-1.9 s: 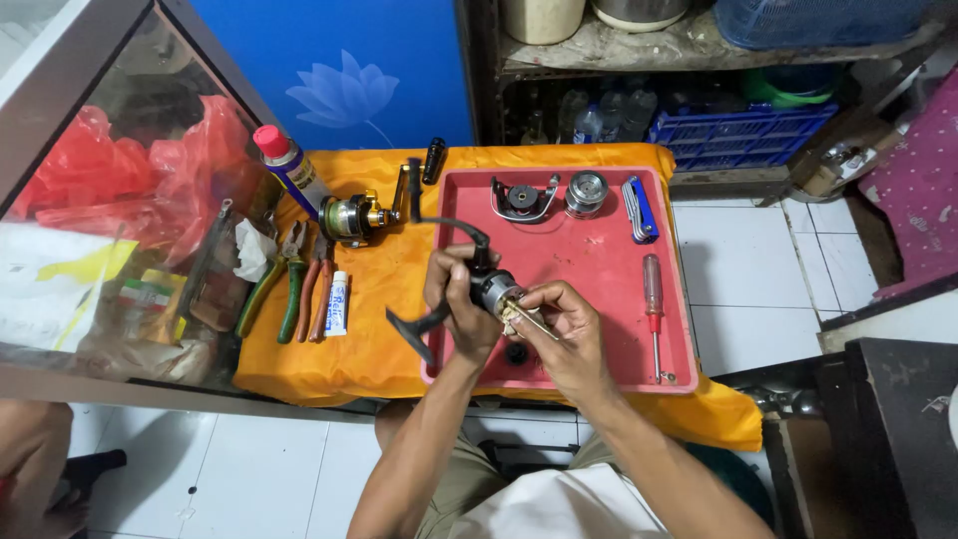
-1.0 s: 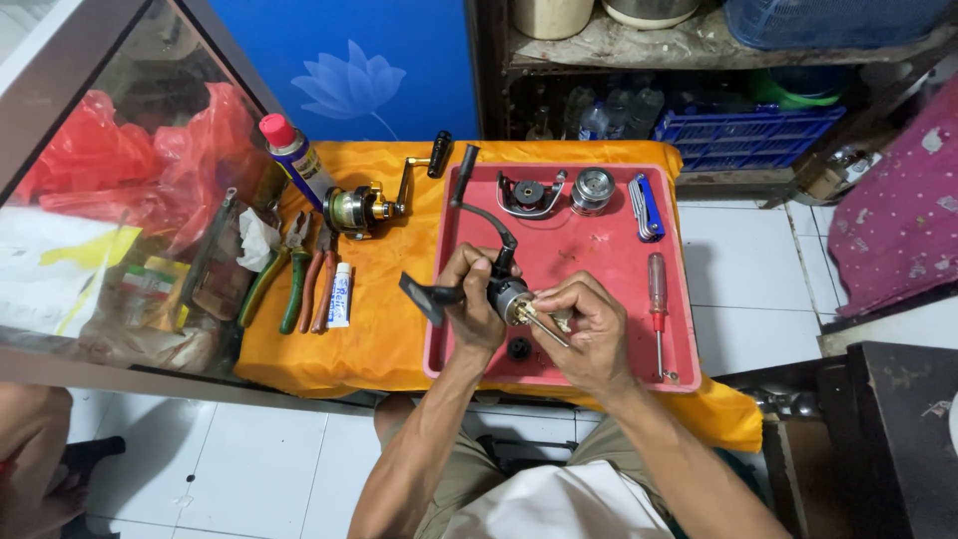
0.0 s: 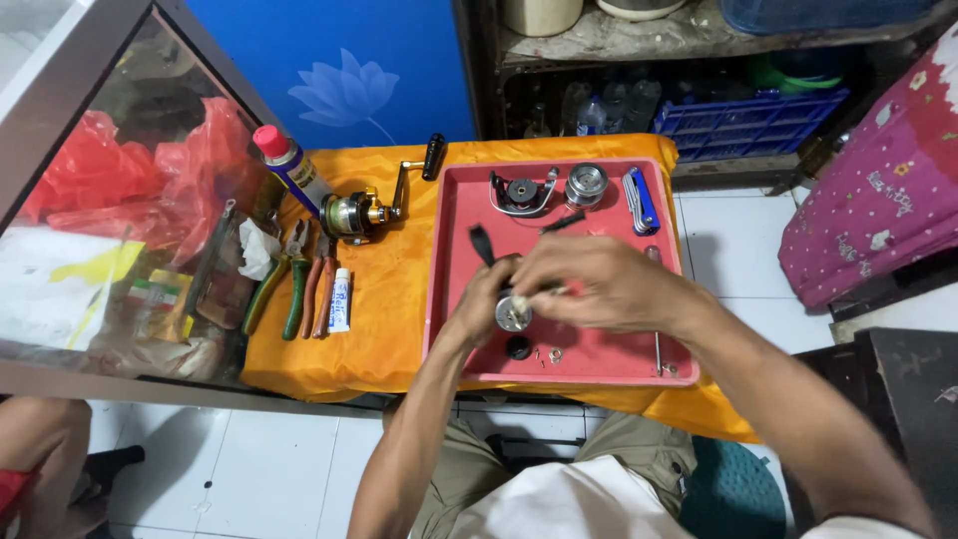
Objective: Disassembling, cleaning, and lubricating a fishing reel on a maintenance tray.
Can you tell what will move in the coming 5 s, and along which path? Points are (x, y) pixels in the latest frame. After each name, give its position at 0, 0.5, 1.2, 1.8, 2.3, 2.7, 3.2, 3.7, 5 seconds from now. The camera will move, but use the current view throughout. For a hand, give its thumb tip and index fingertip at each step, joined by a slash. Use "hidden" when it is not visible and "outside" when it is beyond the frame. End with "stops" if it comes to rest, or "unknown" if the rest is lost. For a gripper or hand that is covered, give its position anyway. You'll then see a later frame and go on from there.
black spinning reel body with crank handle: (510, 307) (499, 296) (500, 297) (504, 286) (515, 290) (508, 293) (507, 294) (505, 299) (522, 305)
small crumpled stained tissue wad: (521, 305) (560, 297) (593, 289) (602, 314) (578, 314) (569, 318) (566, 322) (561, 331) (571, 331)
left hand: (520, 264)/(532, 274) (493, 247)/(495, 272) (490, 248)/(495, 272) (491, 251)/(496, 265) (506, 261)/(507, 267) (506, 270)/(496, 277) (504, 270)/(496, 276) (494, 254)/(506, 261) (506, 261)/(526, 270)
right hand: (533, 297)/(514, 297) (566, 297)/(567, 283) (582, 288)/(589, 277) (595, 296)/(581, 286) (535, 301)/(538, 283) (538, 308)/(537, 299) (537, 307)/(536, 311) (519, 325)/(524, 316) (531, 325)/(539, 294)

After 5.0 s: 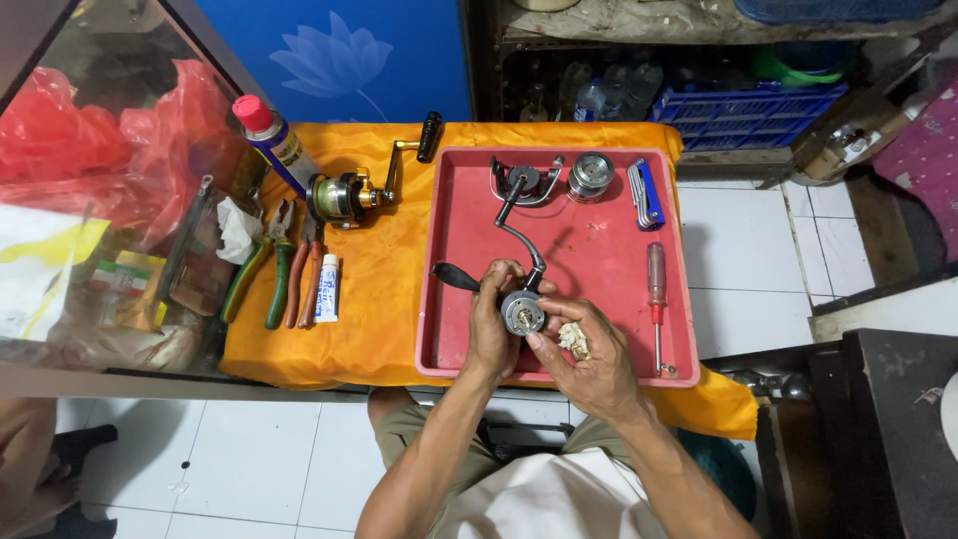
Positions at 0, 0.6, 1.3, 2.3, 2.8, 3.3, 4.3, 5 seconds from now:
black spinning reel body with crank handle: (521, 310) (520, 305) (509, 300) (522, 318) (493, 306) (494, 306) (516, 318) (511, 319)
small crumpled stained tissue wad: (573, 340) (576, 341) (574, 340) (569, 313) (625, 298) (632, 304) (612, 340) (604, 347)
left hand: (505, 262)/(524, 271) (505, 264)/(522, 274) (471, 268)/(484, 278) (500, 273)/(513, 291) (469, 267)/(479, 277) (472, 267)/(484, 276) (494, 283)/(503, 292) (490, 285)/(498, 294)
right hand: (531, 333)/(541, 300) (539, 335)/(545, 304) (552, 332)/(551, 317) (543, 325)/(541, 302) (631, 276)/(600, 269) (622, 300)/(607, 283) (603, 321)/(589, 313) (576, 330)/(564, 316)

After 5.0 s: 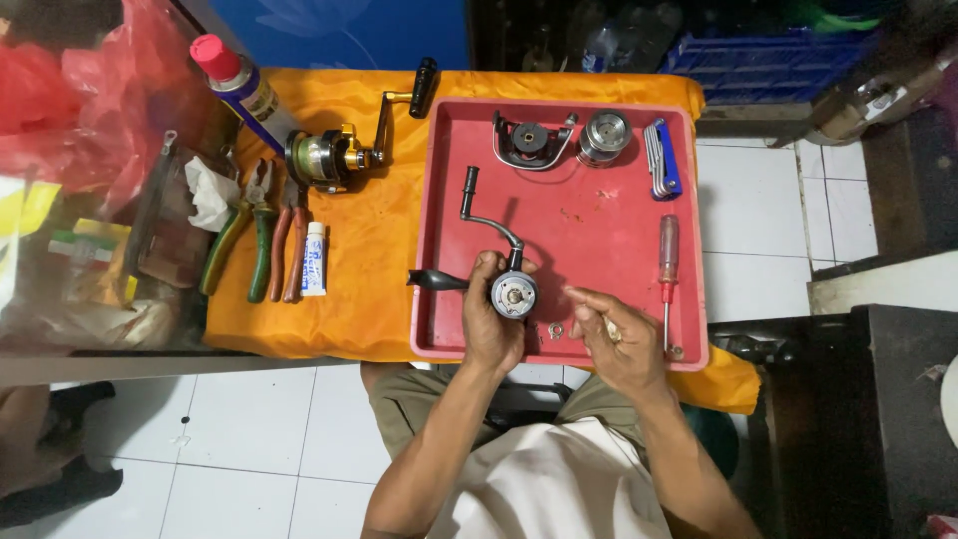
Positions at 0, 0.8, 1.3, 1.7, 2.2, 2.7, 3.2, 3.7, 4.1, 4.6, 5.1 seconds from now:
black spinning reel body with crank handle: (512, 293) (514, 295) (472, 287) (458, 290) (468, 292) (474, 296) stops
small crumpled stained tissue wad: (611, 328) (639, 331) (656, 333) (709, 348) (681, 341) (664, 339) (656, 338) (648, 336) stops
left hand: (490, 257)/(499, 266) (491, 260)/(498, 271) (445, 261)/(458, 269) (425, 267)/(441, 271) (435, 266)/(448, 276) (441, 269)/(454, 279) (446, 264)/(457, 271) stops
right hand: (582, 309)/(570, 294) (565, 329)/(549, 325) (634, 311)/(624, 299) (696, 315)/(684, 302) (659, 309)/(647, 299) (640, 311)/(631, 297) (630, 309)/(622, 295) (615, 310)/(612, 297) stops

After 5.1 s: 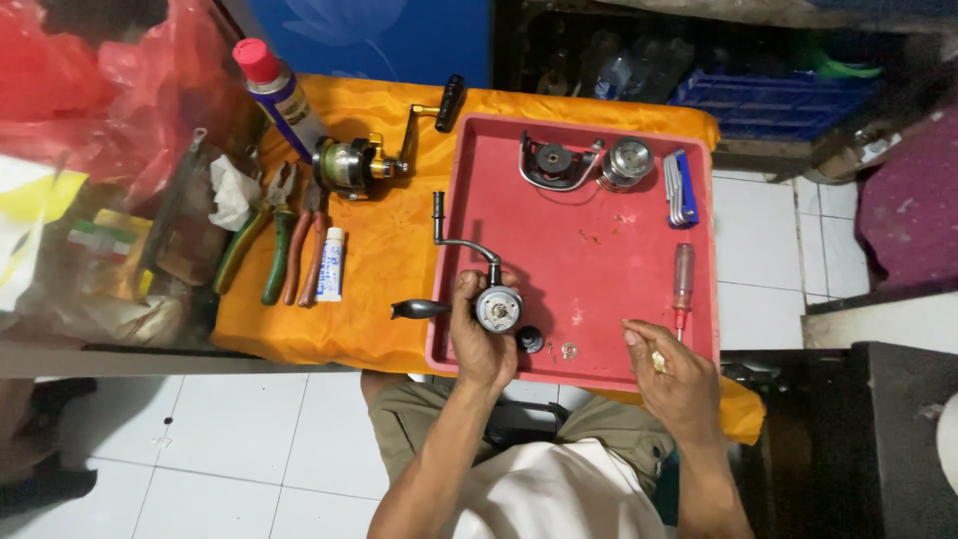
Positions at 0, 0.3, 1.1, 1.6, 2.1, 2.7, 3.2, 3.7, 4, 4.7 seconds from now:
black spinning reel body with crank handle: (497, 307) (489, 307) (492, 295) (485, 299) (504, 337) (520, 346) (491, 346) (495, 331) (521, 359) (569, 396)
small crumpled stained tissue wad: (659, 361) (664, 355) (681, 340) (533, 327) hidden hidden hidden hidden hidden hidden
left hand: (470, 277)/(479, 284) (461, 276)/(474, 283) (468, 278)/(484, 273) (457, 296)/(475, 271) (463, 312)/(489, 289) (496, 316)/(519, 297) (456, 306)/(510, 313) (469, 286)/(532, 295) (520, 318)/(542, 331) (555, 346)/(565, 364)
right hand: (632, 338)/(628, 326) (779, 351)/(770, 338) (675, 341)/(687, 299) (518, 339)/(537, 333) (524, 354)/(561, 323) (642, 306)/(675, 265) (616, 330)/(631, 290) (574, 358)/(590, 301) (577, 338)/(584, 285) (655, 322)/(608, 341)

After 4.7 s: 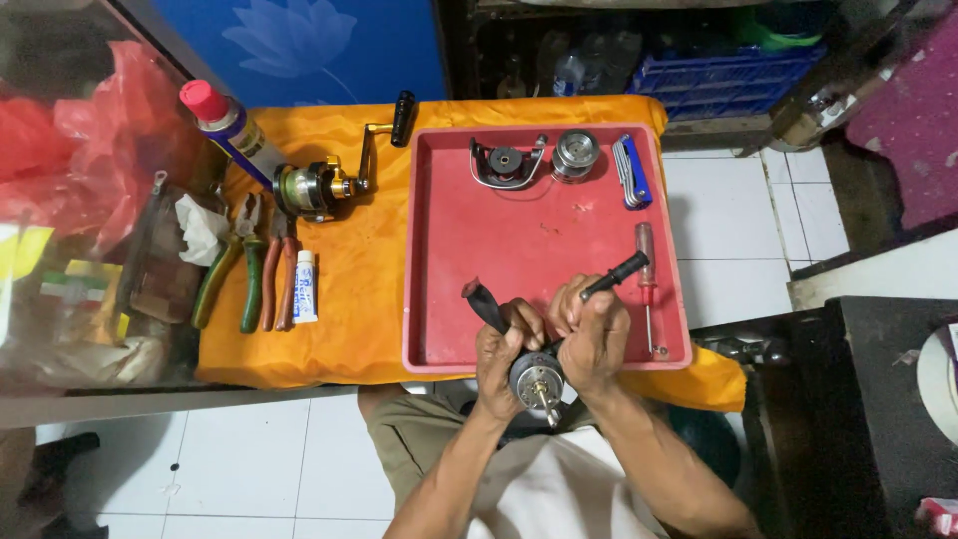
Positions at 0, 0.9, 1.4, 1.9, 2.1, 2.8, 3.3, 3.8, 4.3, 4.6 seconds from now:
black spinning reel body with crank handle: (536, 376) (539, 405) (518, 390) (471, 358) (451, 333) (471, 339) (501, 339) (503, 333) (521, 337) (523, 336)
small crumpled stained tissue wad: hidden hidden hidden hidden (493, 342) hidden hidden hidden hidden (477, 304)
left hand: (517, 330)/(530, 347) (435, 335)/(533, 344) (451, 373)/(530, 329) (440, 381)/(491, 311) (407, 332)/(470, 303) (507, 347)/(487, 282) (455, 330)/(499, 272) (486, 297)/(518, 276) (499, 303)/(516, 283) (500, 297)/(490, 276)
right hand: (604, 293)/(566, 318) (654, 377)/(599, 380) (555, 444)/(541, 389) (474, 463)/(479, 409) (522, 381)/(537, 337) (504, 363)/(508, 325) (521, 347)/(515, 314) (536, 338)/(522, 304) (522, 369)/(529, 311) (503, 360)/(526, 308)

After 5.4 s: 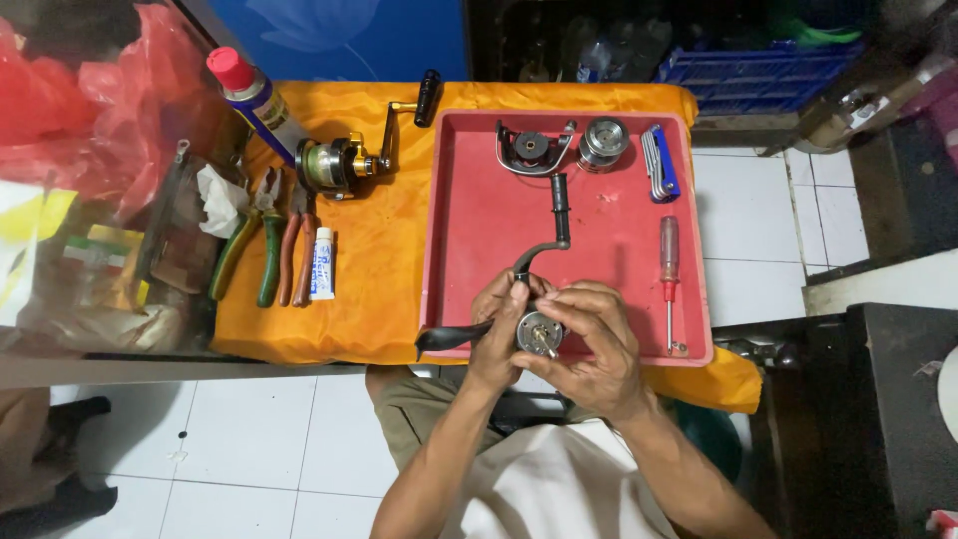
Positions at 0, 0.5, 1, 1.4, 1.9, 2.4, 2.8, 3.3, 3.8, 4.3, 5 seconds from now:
black spinning reel body with crank handle: (536, 331) (534, 316) stops
left hand: (520, 282)/(544, 289) (501, 275)/(541, 291) (499, 272)/(542, 290) (502, 269)/(544, 290) (505, 270)/(544, 291) (509, 268)/(545, 289) (518, 274)/(544, 294) stops
right hand: (515, 353)/(543, 302) (515, 335)/(538, 294) (516, 330)/(537, 293) (513, 330)/(536, 296) (513, 332)/(536, 297) (516, 334)/(536, 296) (520, 337)/(539, 298) stops

